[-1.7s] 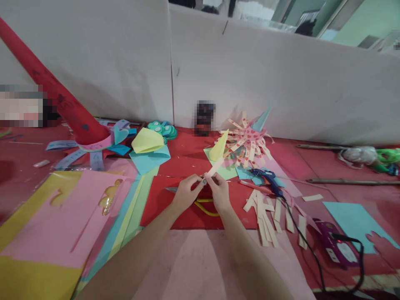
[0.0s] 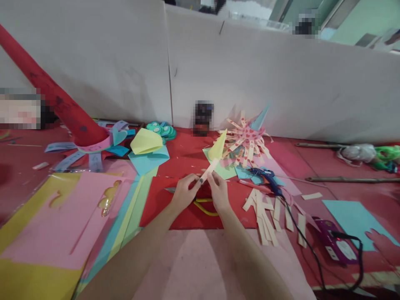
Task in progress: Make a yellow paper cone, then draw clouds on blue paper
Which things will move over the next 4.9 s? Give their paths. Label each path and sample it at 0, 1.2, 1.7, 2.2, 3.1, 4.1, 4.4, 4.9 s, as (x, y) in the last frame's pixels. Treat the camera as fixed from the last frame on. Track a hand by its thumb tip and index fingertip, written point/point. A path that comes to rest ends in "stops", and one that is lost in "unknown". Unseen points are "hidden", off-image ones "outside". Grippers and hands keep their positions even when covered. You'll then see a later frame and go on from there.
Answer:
folded peach paper strip: (209, 170) (212, 177) (214, 177) (213, 176) (204, 176) (201, 174) (201, 157) (194, 139)
left hand: (202, 180)/(201, 186) (204, 184)/(203, 189) (204, 185)/(204, 190) (205, 184)/(204, 189) (196, 172)/(196, 169) (187, 171)/(188, 170) (180, 170)/(185, 171) (179, 170)/(185, 171)
right hand: (209, 173)/(203, 172) (218, 169)/(216, 181) (223, 169)/(215, 172) (227, 169)/(218, 173) (214, 172)/(213, 183) (211, 175)/(210, 176) (208, 160)/(211, 160) (195, 140)/(199, 138)

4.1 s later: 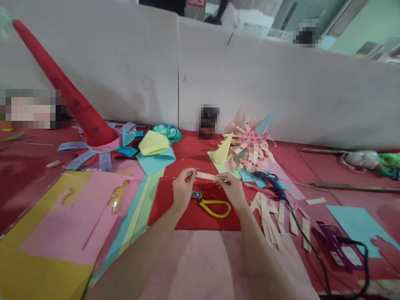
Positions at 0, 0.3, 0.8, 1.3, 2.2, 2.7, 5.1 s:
folded peach paper strip: (207, 176) (207, 159) (200, 142) stops
small folded blue paper: (156, 161) (156, 161) (156, 161) (156, 161) (156, 161) (163, 155) (154, 166)
left hand: (194, 172)/(195, 171) (188, 171)/(193, 172) (186, 171)/(192, 172) (187, 171)/(193, 172) (172, 161)/(176, 156) (149, 156)/(149, 146) unknown
right hand: (217, 177)/(216, 177) (215, 162)/(217, 162) (201, 142)/(204, 140) (211, 166)/(206, 163) (216, 179)/(214, 178) (216, 180)/(213, 178) (147, 207)/(143, 199)

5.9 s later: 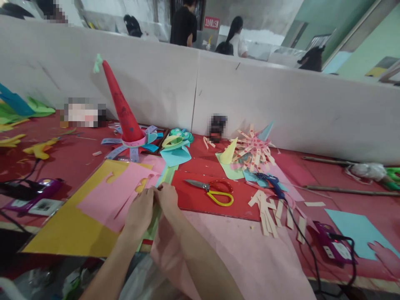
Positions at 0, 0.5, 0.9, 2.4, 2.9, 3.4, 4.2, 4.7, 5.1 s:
light blue paper sheet: (161, 180) (163, 177) (162, 177) (160, 176) (157, 174) (161, 171) (213, 169) (213, 172) (212, 174)
left hand: (150, 198)/(154, 196) (153, 200)/(156, 191) (151, 202)/(155, 193) (149, 197)/(151, 195) (146, 193)/(147, 192) (147, 198)/(151, 193) (183, 167)/(185, 161) (180, 161)/(183, 159) (182, 164)/(186, 164)
right hand: (153, 187)/(155, 190) (158, 188)/(157, 192) (158, 189)/(159, 187) (158, 185)/(156, 186) (159, 182)/(156, 181) (157, 184)/(156, 185) (241, 167)/(238, 167) stops

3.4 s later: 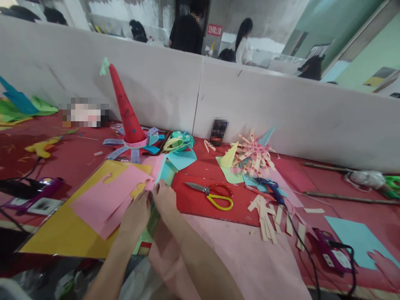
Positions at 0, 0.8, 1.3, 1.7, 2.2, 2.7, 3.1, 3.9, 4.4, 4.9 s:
light blue paper sheet: (161, 172) (214, 172) (214, 175) (213, 177) (212, 176) (212, 177) (213, 176) (213, 182) (209, 187) (212, 165)
left hand: (147, 200)/(151, 195) (184, 170)/(186, 163) (181, 163)/(184, 161) (183, 167)/(186, 166) (185, 165)/(188, 163) (189, 167)/(189, 154) (189, 170)/(195, 170) (195, 177)/(197, 176) (189, 179)/(189, 177) (187, 164)/(185, 164)
right hand: (157, 186)/(157, 187) (242, 171)/(238, 171) (241, 173)/(238, 172) (239, 173)/(236, 172) (239, 174)/(236, 172) (238, 173)/(236, 173) (239, 174)/(237, 173) (236, 174)/(235, 174) (231, 177)/(232, 177) (231, 178)/(229, 179)

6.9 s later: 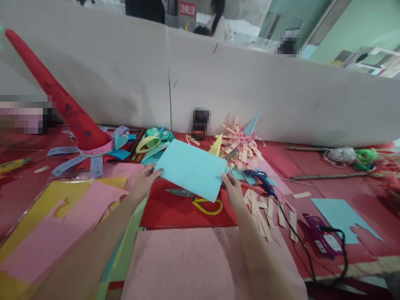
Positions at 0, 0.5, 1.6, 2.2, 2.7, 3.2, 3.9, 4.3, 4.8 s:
light blue paper sheet: (192, 169) (193, 167) (186, 160) (206, 167) (206, 164) (214, 162) (214, 161) (213, 160) (206, 152)
left hand: (163, 170)/(160, 173) (165, 172)/(159, 176) (162, 167)/(164, 168) (185, 185)/(184, 180) (182, 181)/(183, 180) (187, 172)/(188, 173) (188, 175)/(187, 182) (187, 175)/(186, 182) (191, 177)/(191, 184)
right hand: (223, 174)/(218, 174) (221, 175)/(217, 173) (221, 173)/(217, 169) (191, 190)/(193, 182) (203, 182)/(207, 178) (211, 180)/(214, 176) (206, 181)/(212, 174) (204, 182)/(209, 176) (202, 183)/(202, 187)

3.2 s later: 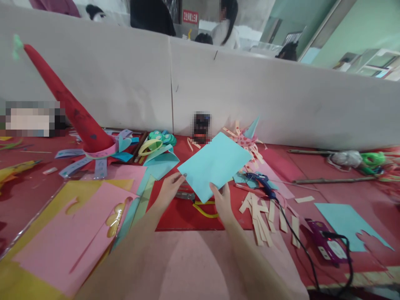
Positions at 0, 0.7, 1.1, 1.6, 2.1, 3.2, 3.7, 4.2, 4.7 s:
light blue paper sheet: (214, 165) (214, 164) (213, 163) (206, 155) (197, 155) (206, 157) stops
left hand: (188, 175)/(189, 176) (188, 177)/(188, 184) (188, 177)/(187, 184) (191, 180)/(192, 187) (187, 178)/(185, 185) (188, 180)/(187, 184) (187, 178)/(187, 185) (185, 179)/(185, 176) (179, 184)/(180, 186)
right hand: (211, 183)/(214, 179) (206, 184)/(213, 177) (204, 185)/(209, 178) (202, 185)/(203, 190) (208, 182)/(208, 188) (209, 181)/(208, 186) stops

